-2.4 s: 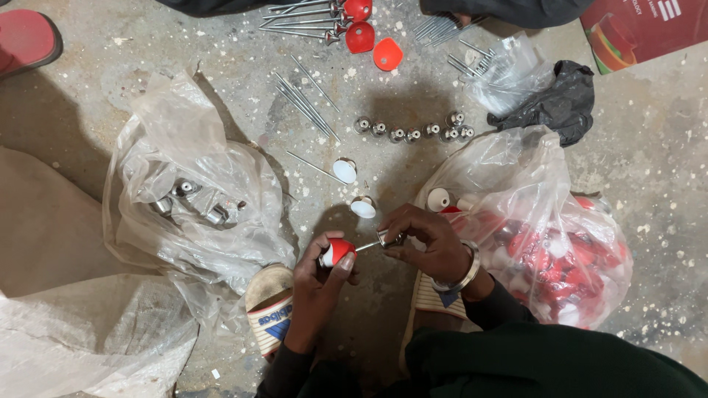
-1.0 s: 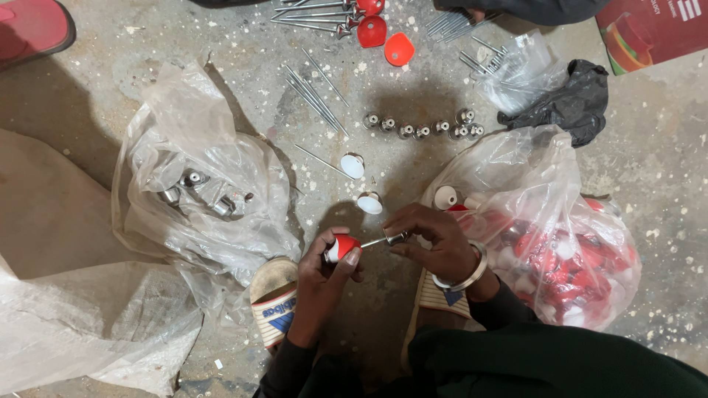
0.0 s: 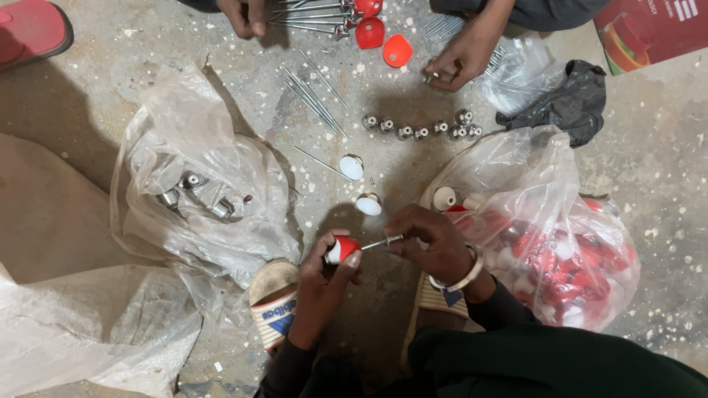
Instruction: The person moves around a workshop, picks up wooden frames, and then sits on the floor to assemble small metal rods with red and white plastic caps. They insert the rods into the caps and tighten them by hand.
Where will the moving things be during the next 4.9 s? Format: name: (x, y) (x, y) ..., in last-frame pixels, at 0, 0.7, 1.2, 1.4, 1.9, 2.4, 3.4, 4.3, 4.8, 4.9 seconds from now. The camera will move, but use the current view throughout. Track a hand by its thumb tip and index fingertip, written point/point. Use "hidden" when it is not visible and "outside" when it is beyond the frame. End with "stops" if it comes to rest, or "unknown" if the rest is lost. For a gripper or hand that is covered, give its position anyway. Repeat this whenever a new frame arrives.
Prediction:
red and white plastic cap with metal rod: (345, 250) (342, 249) (344, 250) (345, 251) (345, 252) (341, 250) (339, 240) (331, 237) stops
shiny metal knob: (395, 238) (392, 237) (394, 240) (396, 243) (397, 240) (408, 229) (404, 202) (402, 214) (403, 220) (403, 222)
left hand: (356, 257)/(349, 235) (353, 254)/(347, 234) (354, 255)/(347, 233) (355, 257)/(347, 235) (356, 257)/(349, 235) (349, 256)/(343, 234) (353, 248)/(335, 222) (344, 246)/(332, 220) (346, 253)/(330, 224) (348, 255)/(332, 225)
right hand: (393, 245)/(391, 233) (392, 254)/(388, 225) (390, 246)/(382, 227) (392, 257)/(386, 232) (397, 261)/(387, 229) (404, 241)/(397, 225) (407, 197)/(404, 205) (404, 222)/(396, 204) (407, 229)/(399, 218) (410, 218)/(402, 225)

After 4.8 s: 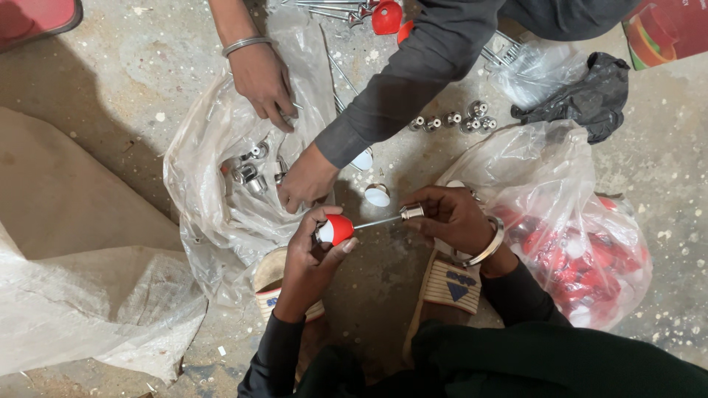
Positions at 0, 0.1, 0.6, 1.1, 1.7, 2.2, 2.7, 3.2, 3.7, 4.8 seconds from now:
red and white plastic cap with metal rod: (337, 230) (340, 231) (333, 231) (341, 234) (345, 235) (350, 236) stops
shiny metal knob: (412, 212) (411, 214) (406, 208) (414, 215) (417, 217) stops
left hand: (353, 242)/(338, 213) (355, 244)/(340, 214) (350, 243)/(335, 214) (355, 246)/(341, 216) (359, 247)/(347, 218) (364, 249)/(351, 220) (369, 252)/(357, 223) stops
right hand: (416, 221)/(408, 210) (419, 211)/(411, 217) (434, 207)/(410, 192) (433, 216)/(421, 195) (422, 222)/(416, 200) (429, 209)/(411, 202) (423, 216)/(413, 208) (424, 224)/(410, 215) stops

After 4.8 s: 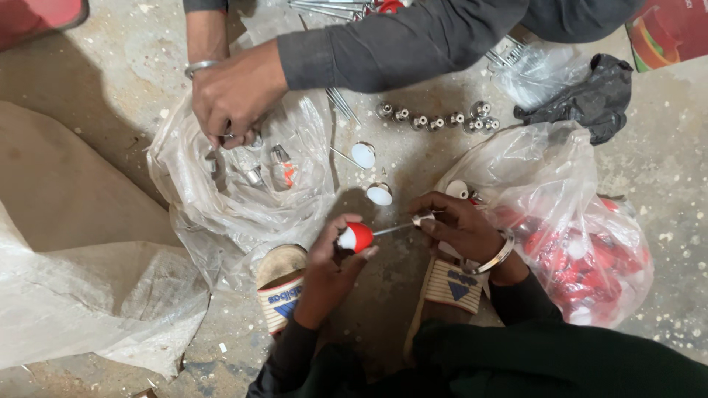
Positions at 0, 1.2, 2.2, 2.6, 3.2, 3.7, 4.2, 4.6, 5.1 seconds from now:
red and white plastic cap with metal rod: (357, 237) (348, 235) (338, 232) (341, 233) (338, 231) (331, 234) (345, 216) (367, 175) (367, 175)
shiny metal knob: (423, 220) (417, 218) (405, 210) (408, 212) (408, 212) (406, 195) (356, 212) (315, 226) (315, 226)
left hand: (374, 253)/(360, 221) (361, 247)/(348, 218) (356, 244)/(341, 217) (357, 245)/(343, 217) (355, 245)/(341, 216) (350, 246)/(335, 218) (361, 228)/(339, 190) (314, 225)/(303, 194) (237, 145)/(257, 105)
right hand: (425, 219)/(410, 216) (426, 213)/(414, 205) (434, 203)/(426, 198) (439, 203)/(424, 193) (436, 228)/(430, 206) (458, 197)/(448, 187) (434, 198)/(427, 189) (444, 200)/(438, 191) (448, 123)/(424, 73)

